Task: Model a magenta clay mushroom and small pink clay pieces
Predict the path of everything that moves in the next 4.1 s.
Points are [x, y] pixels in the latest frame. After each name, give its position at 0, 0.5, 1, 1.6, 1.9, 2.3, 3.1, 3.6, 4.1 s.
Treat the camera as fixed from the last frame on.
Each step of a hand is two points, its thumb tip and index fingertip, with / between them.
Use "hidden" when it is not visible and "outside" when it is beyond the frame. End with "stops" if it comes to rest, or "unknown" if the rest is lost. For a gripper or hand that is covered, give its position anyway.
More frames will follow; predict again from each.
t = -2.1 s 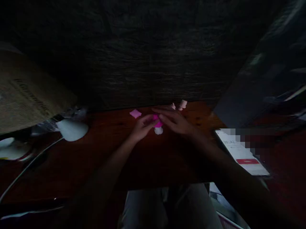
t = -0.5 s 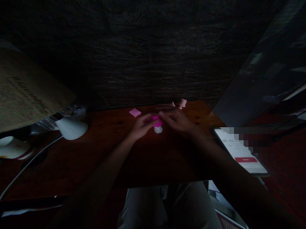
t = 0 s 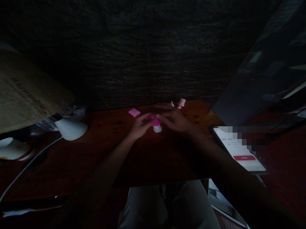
left hand: [157, 120]/[157, 116] [157, 120]/[158, 116] [158, 120]/[158, 116] [160, 124]/[159, 118] [160, 125]/[159, 117] [160, 126]/[158, 119] [158, 124]/[158, 119] stops

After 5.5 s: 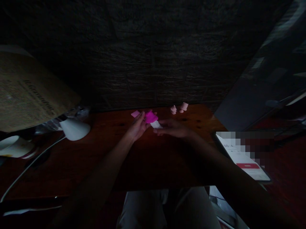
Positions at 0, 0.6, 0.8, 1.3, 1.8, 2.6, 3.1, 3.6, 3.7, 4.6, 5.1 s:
clay mushroom with magenta cap and white stem: [153, 120] [152, 124] [153, 123] [152, 123] [154, 122] [155, 125] [154, 125] [155, 125] [148, 124] [153, 126] [153, 125]
left hand: [146, 110]/[151, 111] [149, 114]/[152, 114] [147, 112]/[154, 114] [148, 112]/[152, 113] [151, 113]/[152, 110] [155, 115]/[156, 111] [153, 115]/[153, 108] [156, 116]/[158, 117] [151, 113]/[151, 114] [156, 118]/[153, 117] [157, 121]/[158, 116]
right hand: [154, 132]/[151, 130] [153, 137]/[152, 135] [152, 134]/[152, 134] [152, 134]/[152, 134] [152, 131]/[152, 129] [151, 132]/[153, 129] [151, 131]/[155, 129] [151, 133]/[153, 125] [161, 136]/[163, 124] [184, 121]/[183, 113] [154, 132]/[151, 128]

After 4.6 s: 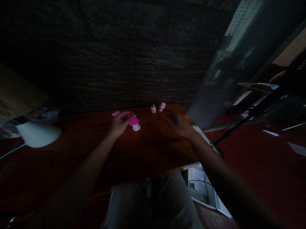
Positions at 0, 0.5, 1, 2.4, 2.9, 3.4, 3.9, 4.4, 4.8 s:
left hand: [137, 116]/[135, 115] [138, 119]/[139, 114] [134, 114]/[138, 113] [131, 114]/[135, 117] [131, 110]/[132, 111] [134, 113]/[134, 113] [136, 113]/[137, 111] [133, 115]/[136, 115] [134, 117]/[136, 116]
right hand: [161, 117]/[160, 110] [136, 129]/[133, 125] [135, 128]/[132, 125] [135, 133]/[134, 131] [136, 128]/[137, 126] [137, 128]/[138, 126] [137, 127]/[137, 125] [135, 131]/[132, 128] [135, 132]/[133, 129]

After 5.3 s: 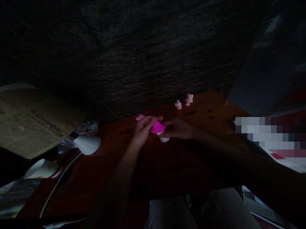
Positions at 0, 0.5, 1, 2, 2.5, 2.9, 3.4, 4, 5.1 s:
left hand: [156, 118]/[158, 120] [161, 121]/[163, 119] [160, 119]/[163, 116] [155, 115]/[163, 116] [158, 118]/[160, 119] [156, 118]/[161, 120] [154, 116]/[157, 114] [157, 119]/[158, 113] [157, 118]/[161, 113]

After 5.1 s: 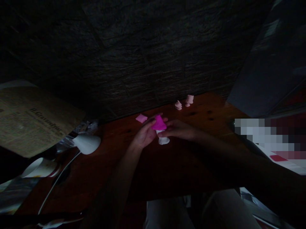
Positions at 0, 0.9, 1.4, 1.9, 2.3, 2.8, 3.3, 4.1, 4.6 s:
clay mushroom with magenta cap and white stem: [161, 128] [162, 125] [163, 126] [162, 128] [160, 129] [160, 132] [162, 130] [162, 129] [160, 121]
left hand: [158, 118]/[162, 113] [160, 118]/[156, 108] [159, 118]/[159, 113] [159, 117]/[160, 118] [153, 115]/[157, 116] [155, 118]/[158, 117] [158, 118]/[161, 114] stops
right hand: [159, 136]/[159, 135] [158, 131]/[166, 130] [159, 133]/[165, 130] [161, 133]/[164, 129] [158, 136]/[160, 131] [158, 139]/[158, 136] [158, 137]/[158, 136] [158, 136]/[160, 135] [164, 129]/[163, 128]

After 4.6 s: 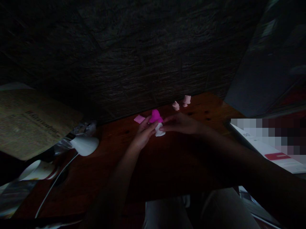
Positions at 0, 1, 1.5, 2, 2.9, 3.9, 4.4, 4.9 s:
left hand: [158, 122]/[157, 115] [164, 127]/[164, 120] [162, 127]/[164, 124] [160, 124]/[158, 116] [162, 124]/[159, 113] [161, 126]/[159, 115] [162, 126]/[161, 115] [162, 126]/[162, 117]
right hand: [160, 130]/[160, 129] [164, 117]/[159, 113] [165, 119]/[160, 117] [166, 110]/[162, 106] [166, 116]/[163, 113] [166, 115]/[166, 117] [167, 116]/[167, 117] [166, 115]/[168, 124]

